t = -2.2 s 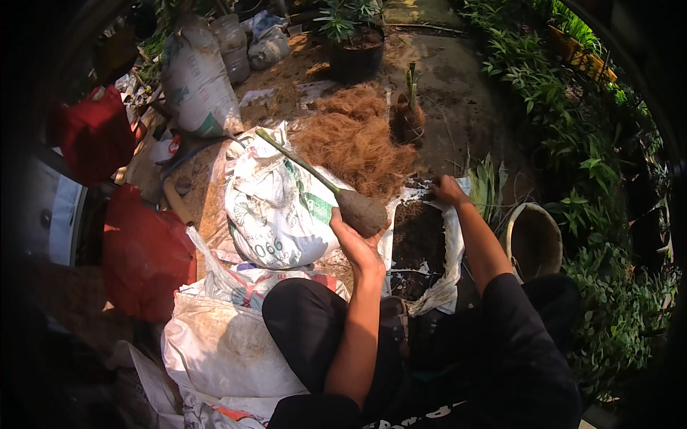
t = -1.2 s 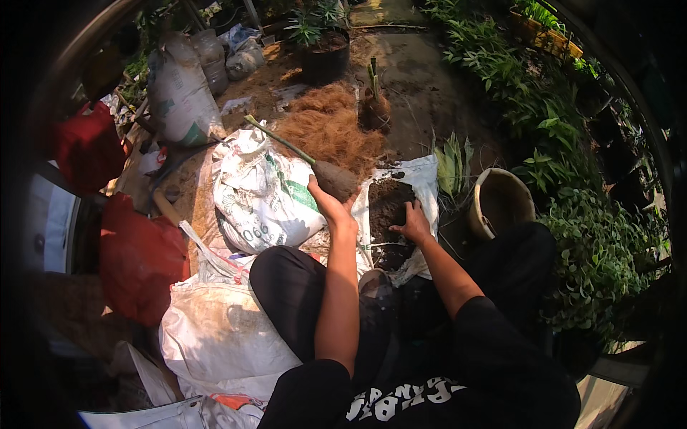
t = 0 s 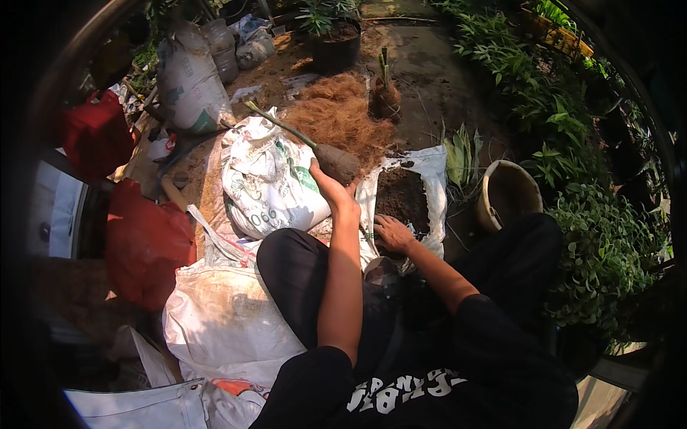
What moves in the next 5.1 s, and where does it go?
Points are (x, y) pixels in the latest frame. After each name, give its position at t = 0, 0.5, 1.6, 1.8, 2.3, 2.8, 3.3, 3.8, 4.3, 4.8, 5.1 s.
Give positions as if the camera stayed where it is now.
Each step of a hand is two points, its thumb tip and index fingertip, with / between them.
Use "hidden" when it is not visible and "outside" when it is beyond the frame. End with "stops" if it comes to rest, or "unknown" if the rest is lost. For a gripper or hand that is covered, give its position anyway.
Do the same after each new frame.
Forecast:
left hand: (312, 158)/(315, 158) (307, 159)/(313, 158) (305, 160)/(313, 159) (308, 160)/(315, 160) (308, 159)/(317, 157) (313, 157)/(317, 157) (321, 159)/(325, 158) (325, 157)/(329, 159) stops
right hand: (378, 241)/(373, 226) (374, 246)/(361, 224) (371, 250)/(354, 233) (366, 245)/(353, 232) (395, 237)/(387, 232) (399, 216)/(401, 207) (391, 233)/(392, 226) (411, 194)/(406, 185) (416, 220)/(417, 218) (407, 202)/(410, 201) (403, 200)/(409, 200)

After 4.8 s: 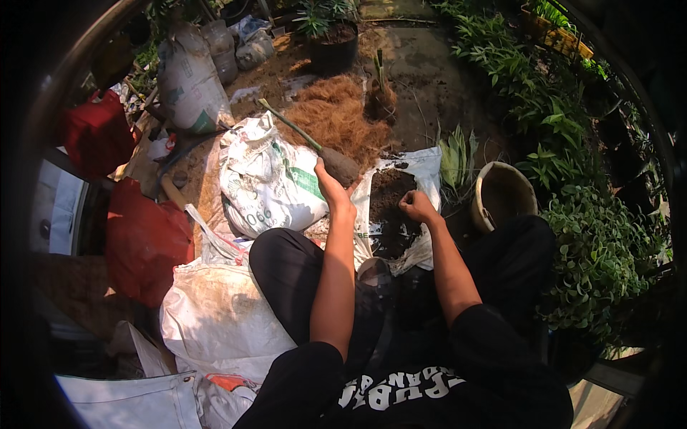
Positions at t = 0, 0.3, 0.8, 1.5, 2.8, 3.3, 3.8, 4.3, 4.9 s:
green plant stem with soil root ball: (334, 162) (335, 163) (337, 162) (338, 161) (335, 165) (336, 162) (336, 162) (340, 163) (390, 178)
handful of dark soil: hidden hidden hidden hidden hidden hidden hidden (399, 203) (416, 175)
left hand: (319, 158)/(325, 159) (321, 157)/(326, 159) (320, 159)/(328, 159) (321, 157)/(328, 158) (320, 159)/(328, 160) (321, 156)/(327, 158) (322, 156)/(329, 158) (327, 157)/(335, 158) (393, 183)/(401, 172)
right hand: (402, 203)/(405, 202) (398, 201)/(404, 201) (402, 195)/(403, 191) (390, 221)/(394, 218) (399, 198)/(396, 192) (391, 228)/(392, 213) (395, 238)/(389, 230) (398, 191)/(391, 192) (422, 158)/(411, 162)

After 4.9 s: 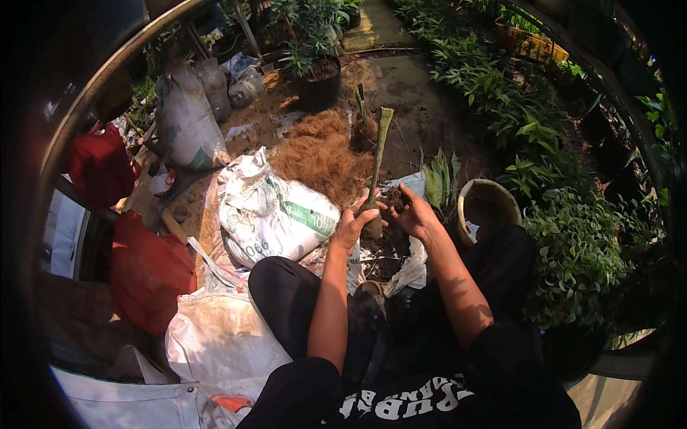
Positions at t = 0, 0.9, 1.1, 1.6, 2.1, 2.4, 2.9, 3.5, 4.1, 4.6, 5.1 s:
green plant stem with soil root ball: (371, 206) (372, 204) (360, 202) (370, 201) (382, 210) (370, 203) (382, 210) (366, 202) (375, 210) (352, 201) (377, 209)
handful of dark soil: (397, 201) (390, 210) (391, 212) (398, 208) (397, 208) (398, 209) (400, 208) (397, 211) (393, 213) stops
left hand: (374, 210)/(382, 199) (375, 206)/(382, 194) (364, 200)/(371, 189) (374, 205)/(375, 189) (388, 216)/(390, 195) (377, 207)/(376, 187) (387, 216)/(391, 196) (372, 203)/(364, 184) (378, 215)/(393, 199) (355, 198)/(358, 183) (379, 212)/(390, 200)
right hand: (401, 184)/(392, 189) (391, 193)/(385, 199) (394, 195)/(388, 200) (401, 191)/(393, 197) (400, 193)/(393, 196) (400, 195)/(394, 198) (403, 194)/(395, 198) (399, 195)/(393, 199) (391, 199)/(381, 210) (394, 203)/(387, 210) (388, 204)/(383, 210)

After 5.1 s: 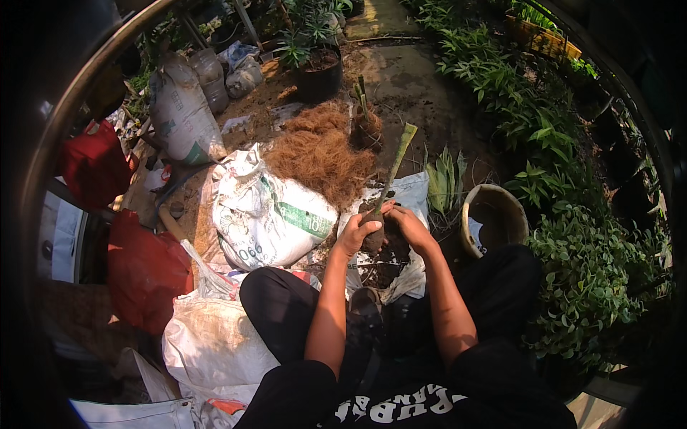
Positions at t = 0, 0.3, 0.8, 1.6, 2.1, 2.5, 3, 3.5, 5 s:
green plant stem with soil root ball: (375, 218) (361, 210) (365, 207) (374, 215) (374, 216) (361, 206) (376, 220) (364, 207) (370, 210)
handful of dark soil: (391, 221) (392, 219) (400, 214) (398, 214) (393, 215) (401, 214) (403, 210) (412, 206) (410, 211)
left hand: (377, 223)/(389, 207) (364, 213)/(374, 195) (369, 212)/(371, 192) (376, 223)/(383, 195) (379, 222)/(384, 196) (366, 212)/(358, 186) (377, 225)/(391, 203) (369, 211)/(360, 186) (377, 214)/(367, 187)
right hand: (387, 211)/(382, 217) (389, 210)/(385, 215) (402, 199)/(391, 203) (399, 196)/(390, 200) (396, 198)/(390, 207) (404, 196)/(397, 201) (406, 192)/(398, 196) (415, 190)/(408, 194) (413, 187)/(408, 204)

